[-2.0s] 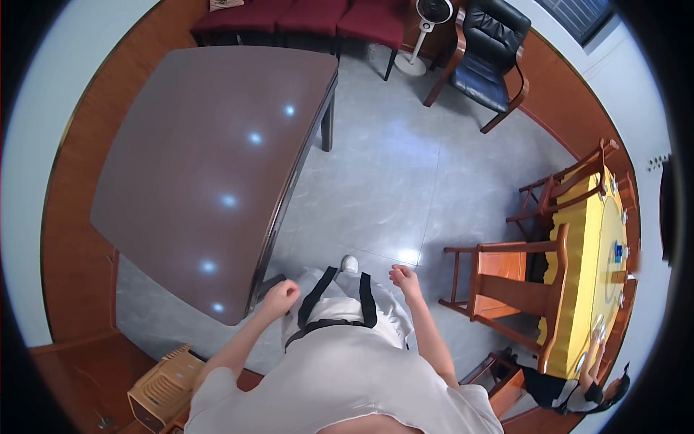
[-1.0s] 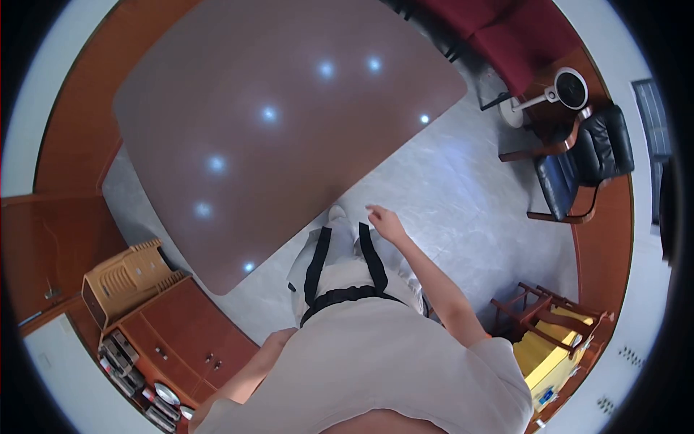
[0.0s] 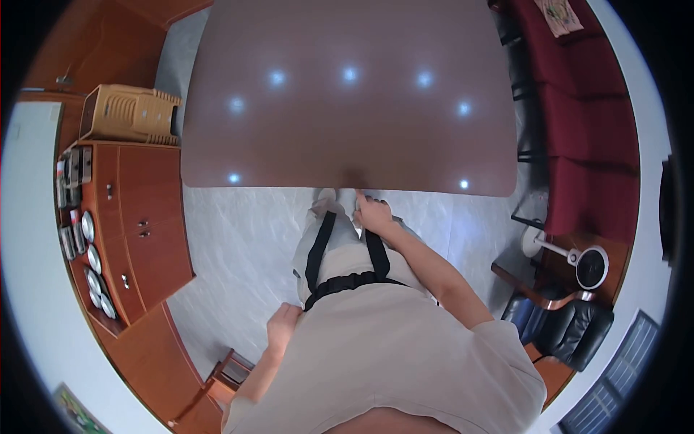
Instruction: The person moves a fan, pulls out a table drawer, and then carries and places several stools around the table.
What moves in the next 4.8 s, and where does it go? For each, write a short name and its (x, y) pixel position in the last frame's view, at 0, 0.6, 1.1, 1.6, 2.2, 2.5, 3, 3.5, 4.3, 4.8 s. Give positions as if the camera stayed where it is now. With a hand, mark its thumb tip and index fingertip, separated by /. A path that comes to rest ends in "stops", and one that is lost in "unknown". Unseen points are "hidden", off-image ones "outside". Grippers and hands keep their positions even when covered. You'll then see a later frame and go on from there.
black table drawer: hidden (348, 192) (352, 191) (349, 191) (350, 192) (348, 197) (350, 198) (350, 196) (315, 181) (315, 181)
left hand: (305, 321)/(301, 316) (309, 332)/(309, 333) (251, 281)/(251, 287) (307, 203)/(309, 189) (297, 203)/(299, 198) (287, 211)/(288, 210) (293, 208)/(294, 204) (296, 207)/(298, 200) (288, 194)/(285, 194) (286, 297)/(284, 297)
right hand: (358, 212)/(359, 187) (367, 208)/(369, 194) (366, 189)/(372, 181) (373, 209)/(374, 187) (381, 204)/(382, 197) (379, 214)/(380, 212) (381, 213)/(380, 209) (380, 209)/(375, 203) (375, 188)/(373, 187) (375, 196)/(372, 195)

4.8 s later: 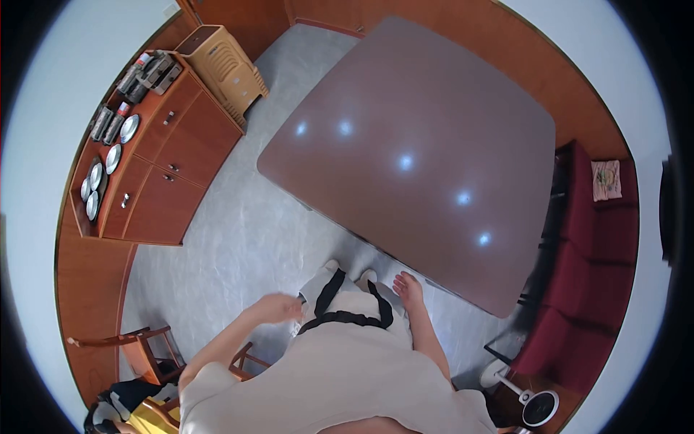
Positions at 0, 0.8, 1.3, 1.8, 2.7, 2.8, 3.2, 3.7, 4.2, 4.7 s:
left hand: (304, 315)/(298, 314) (278, 376)/(283, 371) (223, 370)/(225, 365) (204, 349)/(204, 347) (172, 225)/(173, 228) (169, 214)/(169, 217) (148, 175)/(148, 181) (158, 130)/(158, 137) (202, 47)/(204, 48) (191, 54)/(185, 64)
right hand: (405, 274)/(401, 272) (381, 285)/(379, 284) (304, 273)/(305, 273) (277, 248)/(280, 250) (244, 175)/(246, 179) (242, 171)/(244, 174) (222, 136)/(225, 140) (232, 106)/(234, 110) (267, 55)/(268, 60) (233, 34)/(235, 36)

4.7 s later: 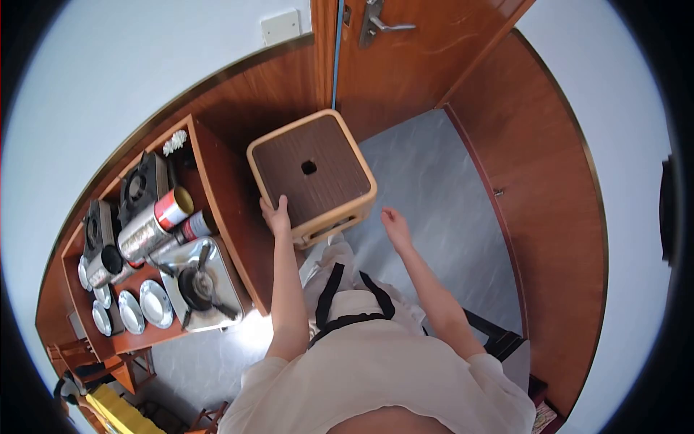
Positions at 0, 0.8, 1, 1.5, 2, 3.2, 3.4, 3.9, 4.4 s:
tan plastic stool with brown seat: (310, 169) (312, 177) (311, 173) (372, 147) (563, 247) (596, 365) (597, 372) (597, 371) (595, 378)
left hand: (282, 197)/(262, 198) (274, 190)/(267, 190) (271, 184)/(265, 185) (285, 191)/(279, 169) (591, 260)/(582, 243) (626, 344)/(621, 340) (623, 360)/(622, 351) (622, 356)/(621, 346) (618, 360)/(615, 354)
right hand: (383, 214)/(382, 211) (357, 152)/(356, 162) (360, 147)/(359, 158) (488, 145)/(459, 145) (591, 287)/(578, 272) (581, 400)/(572, 398) (577, 406)/(570, 404) (577, 402)/(570, 401) (579, 398)/(566, 402)

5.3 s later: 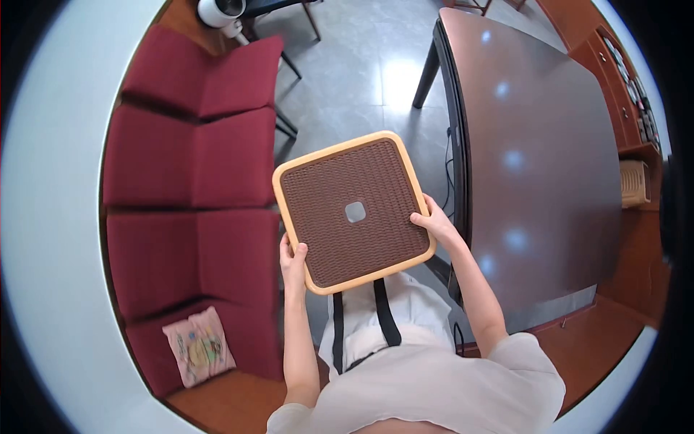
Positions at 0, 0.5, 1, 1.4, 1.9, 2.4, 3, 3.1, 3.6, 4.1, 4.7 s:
tan plastic stool with brown seat: (355, 212) (362, 132) (368, 130) (358, 155) stops
left hand: (304, 242)/(291, 231) (332, 145)/(325, 139) (339, 144)/(331, 137) (340, 233)/(345, 226) (369, 329)/(376, 325) outside (504, 398)/(513, 399) (508, 375)/(520, 370) (579, 324)/(586, 317) (607, 287)/(610, 281) (630, 235)/(626, 230)
right hand: (411, 215)/(418, 194) (392, 148)/(403, 144) (389, 159)/(403, 155) (360, 282)/(363, 279) (357, 379)/(358, 377) (426, 375)/(428, 372) (487, 373)/(487, 369) (500, 368)/(500, 365) (556, 345)/(555, 343) (606, 296)/(603, 297) (634, 244)/(632, 242)

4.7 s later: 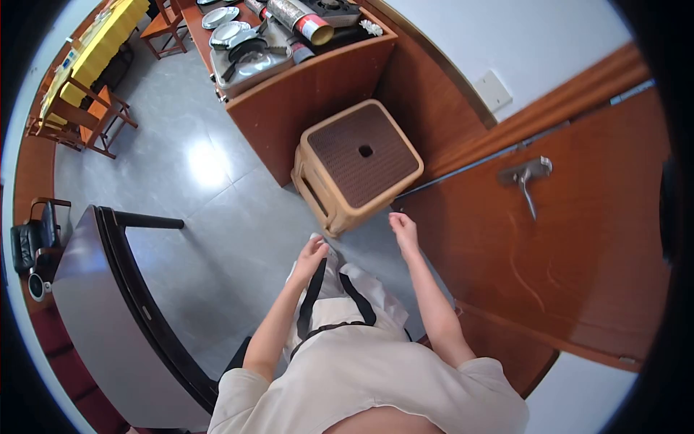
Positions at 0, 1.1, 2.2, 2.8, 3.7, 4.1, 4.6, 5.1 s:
tan plastic stool with brown seat: (364, 153) (367, 153) outside outside (193, 417) stops
left hand: (327, 246)/(322, 238) (330, 179)/(315, 181) outside outside outside (203, 432)/(205, 431) (231, 431)/(231, 427) (239, 426)/(237, 420)
right hand: (392, 218)/(390, 216) (403, 112)/(394, 125) outside outside (174, 418)/(173, 410) (184, 415)/(178, 408) (253, 427)/(253, 421) (318, 433)/(322, 430)

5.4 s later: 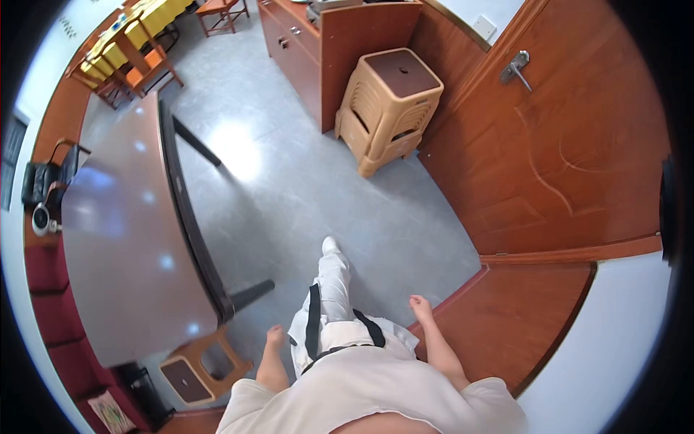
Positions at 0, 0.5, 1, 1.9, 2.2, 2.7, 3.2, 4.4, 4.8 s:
tan plastic stool with brown seat: (401, 74) (401, 74) (400, 83) (408, 67) (411, 52) (341, 120) (257, 113) (172, 34) (132, 68)
left hand: (282, 328)/(281, 324) (316, 150)/(313, 149) (384, 84)/(371, 91) (392, 66)/(373, 69) (392, 65)/(364, 71) (341, 200)/(304, 208) (236, 159)/(224, 179) (139, 53)/(140, 61) (114, 82)/(114, 94)
right hand: (411, 299)/(412, 297) (436, 190)/(434, 192) (431, 73)/(432, 77) (439, 52)/(433, 57) (463, 19)/(447, 26) (401, 27)/(370, 39) (277, 47)/(275, 51) (184, 4)/(189, 6) (134, 42)/(136, 45)

